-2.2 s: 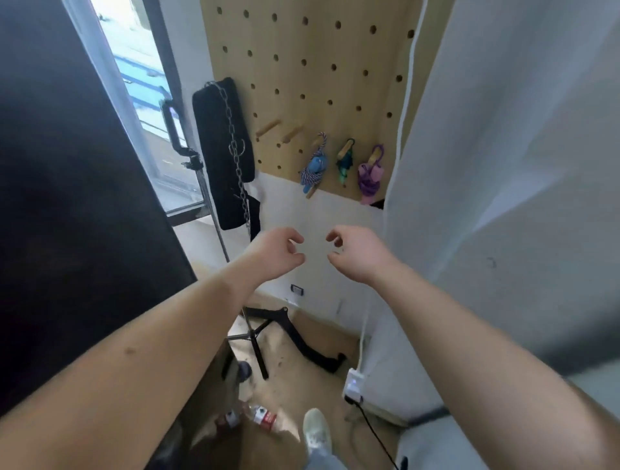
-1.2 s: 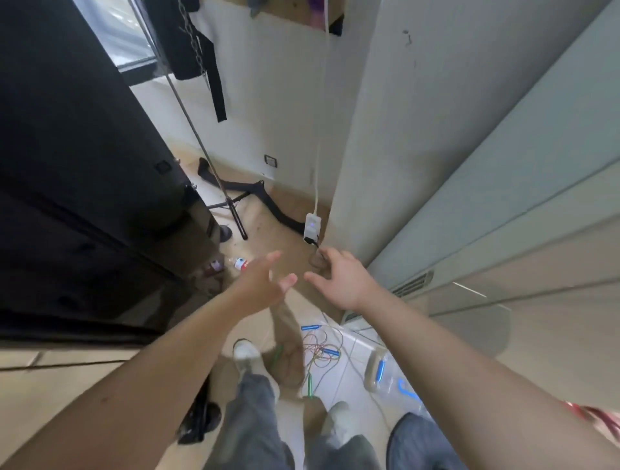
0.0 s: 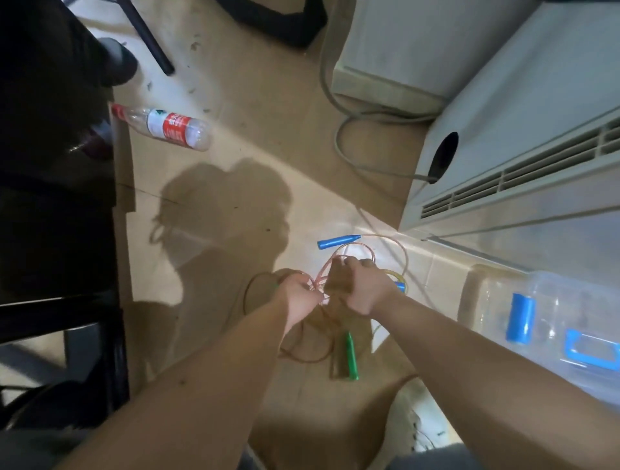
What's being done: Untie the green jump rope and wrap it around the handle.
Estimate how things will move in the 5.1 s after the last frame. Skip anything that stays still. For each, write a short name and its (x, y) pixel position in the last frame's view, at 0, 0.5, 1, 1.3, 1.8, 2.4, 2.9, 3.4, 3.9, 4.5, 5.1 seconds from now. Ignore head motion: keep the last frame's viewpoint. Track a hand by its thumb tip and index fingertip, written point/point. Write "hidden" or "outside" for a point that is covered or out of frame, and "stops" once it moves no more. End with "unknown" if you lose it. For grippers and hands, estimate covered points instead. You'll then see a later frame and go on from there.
jump rope with green handles and red cord: (323, 305) (315, 319) (306, 427) outside hidden hidden hidden hidden hidden hidden hidden
left hand: (322, 298)/(314, 286) (305, 288)/(301, 288) (331, 306)/(335, 297) (321, 311)/(329, 317) unknown
right hand: (338, 293)/(345, 266) (347, 307)/(337, 303) (336, 292)/(330, 292) (370, 334)/(355, 325) unknown

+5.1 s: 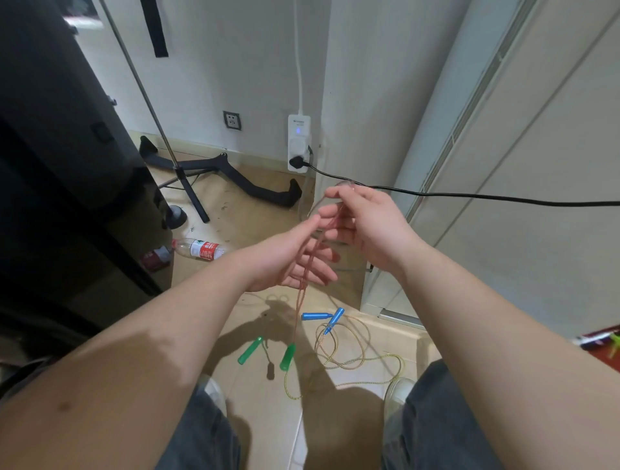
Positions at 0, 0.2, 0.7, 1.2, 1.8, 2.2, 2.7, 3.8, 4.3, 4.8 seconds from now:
jump rope with green handles and red cord: (300, 296) (302, 295) (317, 303) (301, 287) (302, 257) (288, 241) (296, 246) (271, 274) (277, 257) (286, 265)
left hand: (321, 216)/(336, 261) (315, 243)/(325, 258) (293, 192)/(312, 213) (329, 253)/(334, 271) (312, 255)/(307, 272) (298, 234)/(304, 247) (295, 233)/(299, 253) (302, 231)/(301, 252) (299, 247)/(293, 260) (286, 210)/(298, 219)
right hand: (341, 188)/(326, 194) (343, 188)/(334, 194) (308, 248)/(303, 262) (348, 191)/(334, 200) (360, 199)/(360, 202) (356, 231)/(352, 225) (376, 235)/(385, 200) (334, 207)/(330, 220) (379, 197)/(371, 212) (277, 278)/(286, 282)

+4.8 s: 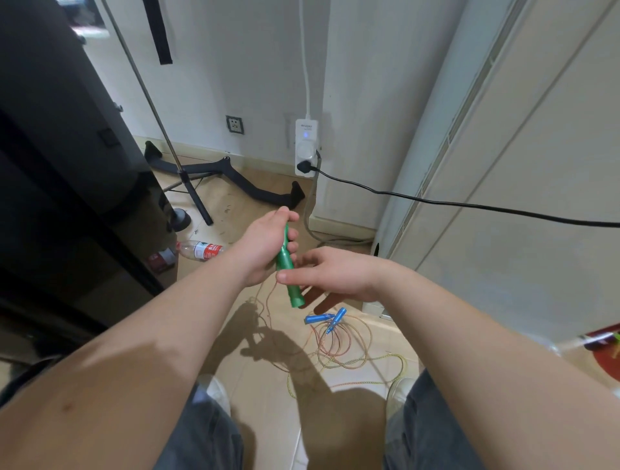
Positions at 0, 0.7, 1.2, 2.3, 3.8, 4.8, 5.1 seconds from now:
jump rope with green handles and red cord: (287, 264) (304, 243) (307, 242) (303, 228) (308, 267) (296, 274) (328, 212)
left hand: (286, 211)/(298, 219) (299, 241)/(306, 230) (281, 238)/(277, 235) (279, 210)/(295, 205) (318, 253)/(278, 259) (305, 233)/(288, 254) (297, 223)/(294, 257)
right hand: (278, 277)/(287, 280) (308, 240)/(303, 245) (305, 240)/(297, 238) (305, 240)/(296, 246) (323, 269)/(317, 267) (307, 280)/(312, 281) (331, 223)/(337, 231)

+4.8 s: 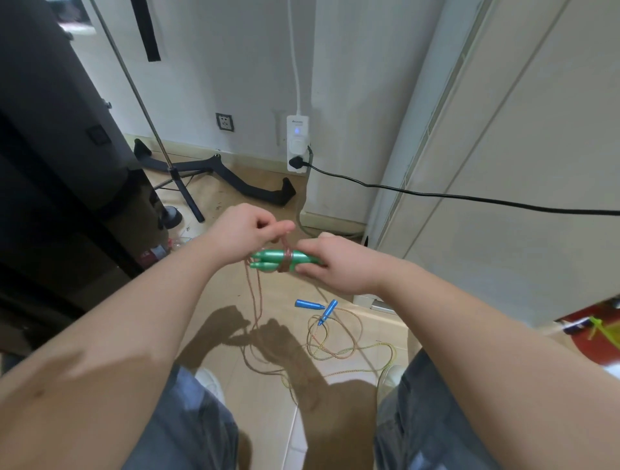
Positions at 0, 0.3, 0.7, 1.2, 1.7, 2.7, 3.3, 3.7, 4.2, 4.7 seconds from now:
jump rope with green handles and red cord: (286, 261) (315, 201) (297, 269) (308, 203) (282, 270) (283, 230) (279, 276) (310, 192) (277, 267) (287, 213)
left hand: (294, 221)/(278, 242) (286, 212)/(283, 245) (298, 233)/(282, 251) (292, 220)/(290, 249) (301, 235)/(266, 248) (266, 213)/(258, 238) (291, 229)/(263, 248) (280, 218)/(269, 248) (286, 232)/(272, 239) (265, 206)/(279, 209)
right hand: (296, 266)/(301, 267) (318, 212)/(324, 219) (311, 273)/(319, 276) (309, 217)/(311, 229) (295, 277)/(304, 282) (294, 249)/(290, 254) (294, 280)/(301, 279) (312, 204)/(312, 217) (290, 275)/(298, 274) (296, 226)/(290, 223)

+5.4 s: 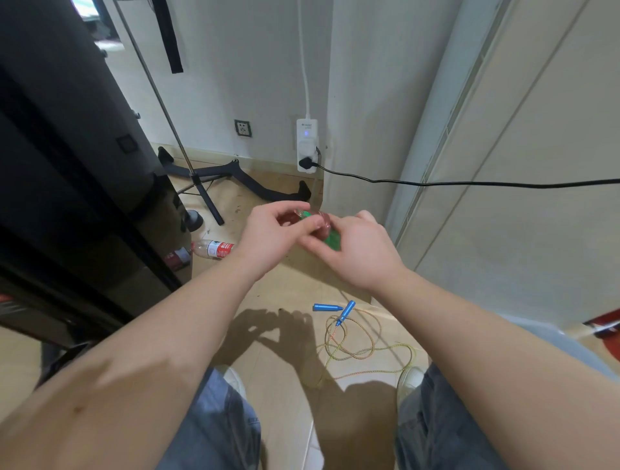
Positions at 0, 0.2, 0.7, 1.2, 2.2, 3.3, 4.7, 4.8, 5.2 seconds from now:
jump rope with green handles and red cord: (322, 228) (324, 232) (331, 230) (324, 222) (324, 227) (321, 260) (316, 269) (315, 271) (327, 277)
left hand: (318, 217)/(311, 206) (331, 237)/(325, 209) (325, 224)/(321, 213) (320, 213)/(313, 209) (312, 211)/(314, 205) (309, 211)/(316, 218) (338, 221)/(337, 255) (341, 225)/(338, 255) (355, 241)/(361, 253)
right hand: (302, 233)/(322, 240) (328, 211)/(318, 207) (334, 217)/(335, 220) (333, 207)/(338, 209) (335, 213)/(315, 211) (319, 241)/(324, 237) (343, 206)/(341, 214) (343, 205)/(339, 213) (366, 200)/(364, 206)

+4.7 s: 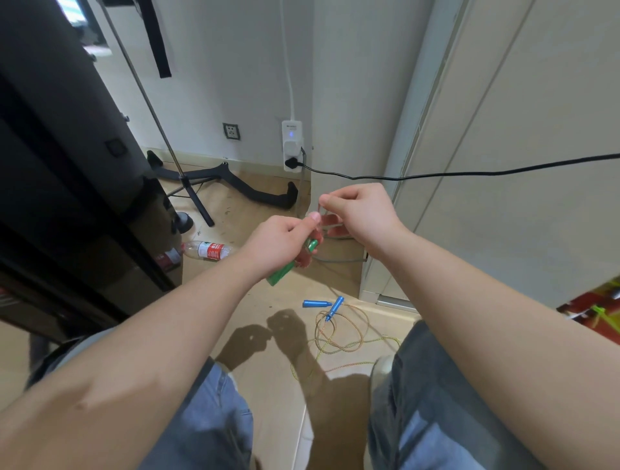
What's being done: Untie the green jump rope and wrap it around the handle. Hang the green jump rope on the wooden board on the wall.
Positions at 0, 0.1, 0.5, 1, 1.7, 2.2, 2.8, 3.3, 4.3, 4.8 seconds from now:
jump rope with green handles and red cord: (300, 257) (298, 258) (310, 263) (296, 242) (256, 168) outside outside outside outside outside
left hand: (319, 211)/(319, 244) (322, 214)/(320, 243) (335, 229)/(341, 240) (306, 215)/(308, 220) (263, 147)/(260, 157) outside outside outside outside outside
right hand: (324, 197)/(322, 205) (323, 196)/(320, 204) (344, 192)/(343, 197) (314, 209)/(317, 209) (267, 141)/(269, 148) outside outside outside outside outside

